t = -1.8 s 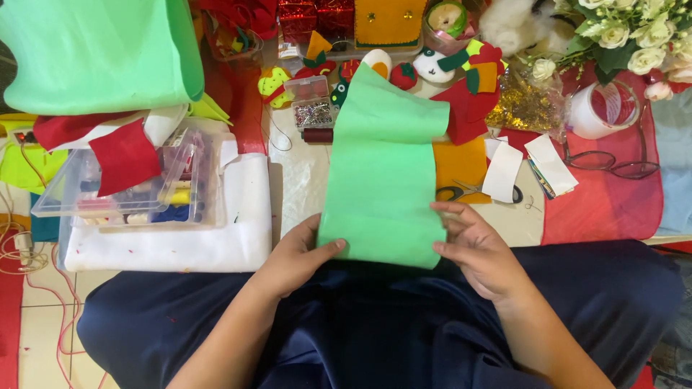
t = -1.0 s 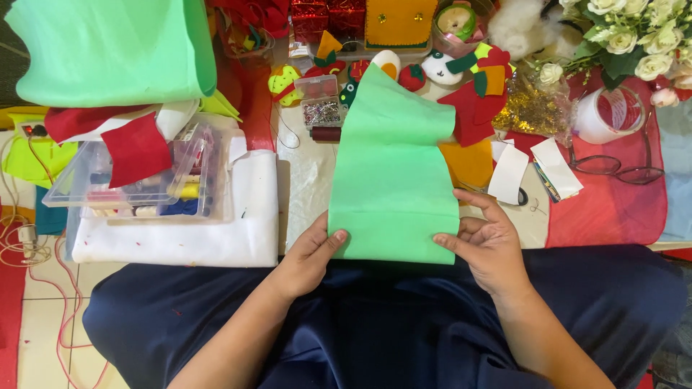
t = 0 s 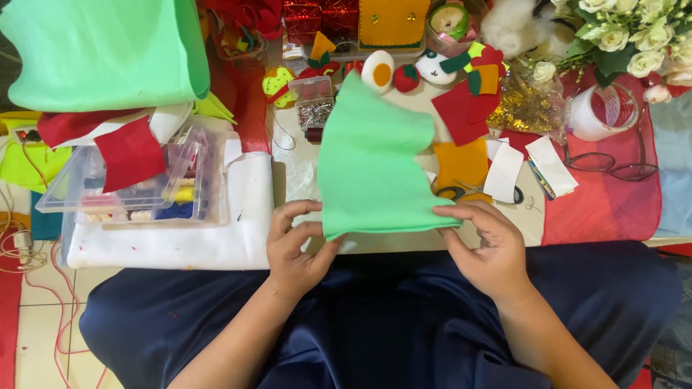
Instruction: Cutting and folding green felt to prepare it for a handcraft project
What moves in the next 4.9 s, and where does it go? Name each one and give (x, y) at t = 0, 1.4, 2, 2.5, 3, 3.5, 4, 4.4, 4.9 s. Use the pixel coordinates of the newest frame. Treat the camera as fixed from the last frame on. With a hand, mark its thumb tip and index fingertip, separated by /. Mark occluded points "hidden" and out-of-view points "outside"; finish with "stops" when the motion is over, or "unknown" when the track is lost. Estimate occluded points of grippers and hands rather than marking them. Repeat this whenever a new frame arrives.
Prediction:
light green felt sheet: (376, 168) (382, 189) (373, 196) (345, 171) (348, 184) (372, 200) (382, 187) (380, 182) (370, 216)
small white paper slip: hidden (427, 241) (427, 241) (418, 250) (393, 267) stops
left hand: (344, 227)/(334, 230) (317, 180)/(337, 178) (327, 186)/(323, 178) (285, 156)/(281, 160) (290, 163)/(285, 166) (327, 202)/(320, 178) (340, 205)/(312, 156) (303, 191)/(256, 170) (357, 246)/(325, 178)
right hand: (440, 227)/(439, 207) (436, 198)/(455, 187) (424, 199)/(441, 185) (408, 246)/(421, 237) (407, 233)/(425, 220) (407, 195)/(414, 191) (444, 175)/(440, 177) (442, 182)/(446, 183) (407, 228)/(423, 218)

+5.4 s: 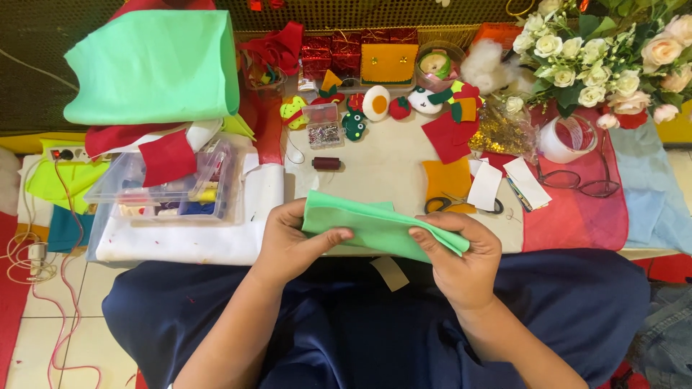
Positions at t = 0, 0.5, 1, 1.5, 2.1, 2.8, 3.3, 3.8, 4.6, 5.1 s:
light green felt sheet: (378, 227) (368, 227) (361, 230) (363, 227) (368, 199) (376, 194) (381, 209) (391, 220) (426, 211) (425, 217)
black-handled scissors: (461, 203) (461, 203) (461, 203) (469, 199) (514, 172) (544, 183) (575, 213) (627, 215) outside outside
white paper template: (484, 186) (484, 186) (494, 179) (511, 156) stops
left hand: (352, 236)/(340, 219) (341, 224)/(330, 211) (330, 225)/(320, 214) (334, 218)/(327, 216) (340, 196)/(326, 188) (307, 167)/(322, 182) (341, 203)/(331, 190) (324, 193)/(331, 197) (397, 208)/(390, 159) (394, 183)/(406, 164)
right hand: (414, 230)/(425, 221) (448, 211)/(447, 202) (477, 198)/(491, 187) (448, 221)/(496, 210) (520, 187)/(485, 194) (424, 212)/(488, 181) (433, 236)/(501, 212) (460, 214)/(528, 212) (489, 188)/(593, 158) (496, 176)/(602, 146)

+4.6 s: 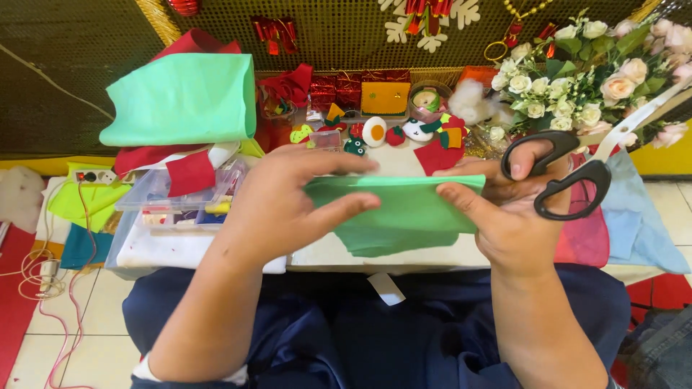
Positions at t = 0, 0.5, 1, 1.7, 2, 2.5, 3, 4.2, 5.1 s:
light green felt sheet: (398, 212) (396, 214) (398, 215) (392, 168) (389, 181) (354, 231) (348, 258) (365, 286) (370, 309)
black-handled scissors: (589, 153) (594, 134) (582, 117) (600, 108) (610, 143) (510, 306) (521, 356) (475, 333) (461, 334)
left hand: (373, 206)/(368, 169) (369, 184)/(378, 171) (381, 190)/(375, 177) (335, 172)/(335, 157) (330, 169)/(329, 152) (294, 212)/(292, 197) (288, 234)/(285, 217) (313, 259)/(316, 245) (323, 284)/(327, 266)
right hand: (450, 196)/(521, 169) (451, 184)/(521, 158) (447, 187)/(514, 154) (464, 205)/(532, 151) (463, 212)/(532, 177) (543, 313)/(483, 311) outside/(501, 356) (516, 361)/(477, 353) (489, 368)/(456, 346)

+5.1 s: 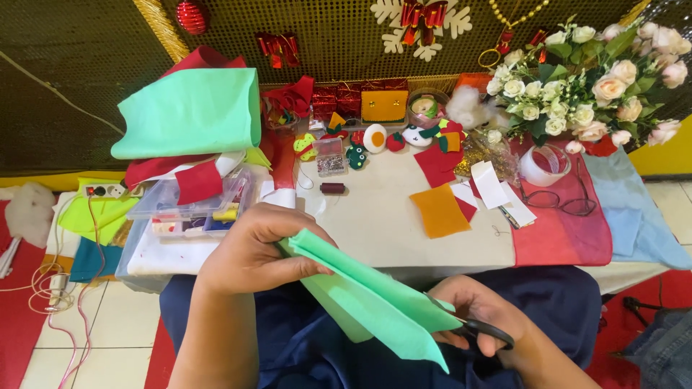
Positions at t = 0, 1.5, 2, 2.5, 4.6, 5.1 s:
light green felt sheet: (371, 297) (371, 302) (372, 307) (370, 315) (356, 318) (364, 319)
black-handled scissors: (460, 321) (434, 314) (435, 322) (431, 328) hidden hidden
left hand: (326, 274)/(330, 257) (333, 275)/(337, 256) (345, 268)/(343, 255) (352, 277)/(346, 267) (353, 287)/(359, 271) (362, 286)/(371, 270)
right hand: (486, 350)/(456, 335) (448, 339)/(413, 317) (449, 356)/(411, 327) (450, 356)/(423, 336) unknown

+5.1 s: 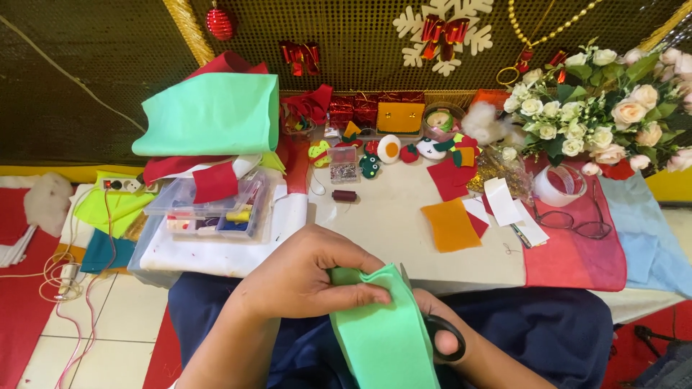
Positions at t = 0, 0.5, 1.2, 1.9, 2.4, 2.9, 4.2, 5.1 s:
light green felt sheet: (382, 330) (387, 332) (388, 332) (387, 332) (387, 332) (395, 297) (313, 109) (361, 261)
folded green felt strip: hidden hidden hidden hidden hidden hidden (481, 202) (444, 247)
black-handled scissors: hidden hidden (426, 314) (426, 314) (427, 317) (465, 275) (545, 228) (594, 283)
left hand: (381, 296)/(390, 281) (384, 297)/(393, 282) (381, 303)/(383, 285) (381, 303)/(384, 284) (382, 304)/(383, 285) (372, 241)/(369, 228) (302, 156)/(309, 147) (392, 244)/(393, 236)

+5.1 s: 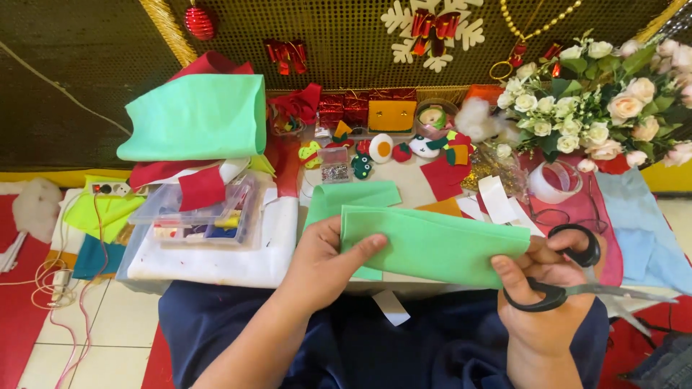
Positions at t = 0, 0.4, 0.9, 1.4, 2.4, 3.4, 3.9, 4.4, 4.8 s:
folded green felt strip: (432, 246) (434, 261) (439, 265) (426, 240) (425, 307) (437, 346) (427, 341) (440, 371) (440, 292)
black-handled scissors: (584, 281) (602, 291) (618, 306) (595, 312) (624, 291) (659, 306) (579, 308) (520, 320) (670, 293)
left hand: (379, 244)/(382, 235) (368, 247)/(377, 260) (366, 254)/(364, 277) (424, 348)/(399, 290) (419, 344)/(439, 301) (410, 335)/(436, 306) (398, 337)/(425, 292) (396, 358)/(438, 342) (371, 304)/(368, 265)
right hand: (502, 270)/(555, 246) (511, 276)/(567, 252) (519, 284)/(581, 263) (507, 279)/(540, 269) (488, 294)/(570, 242) (497, 290)/(597, 246) (464, 309)/(540, 259) (459, 340)/(500, 278) (524, 294)/(598, 246)

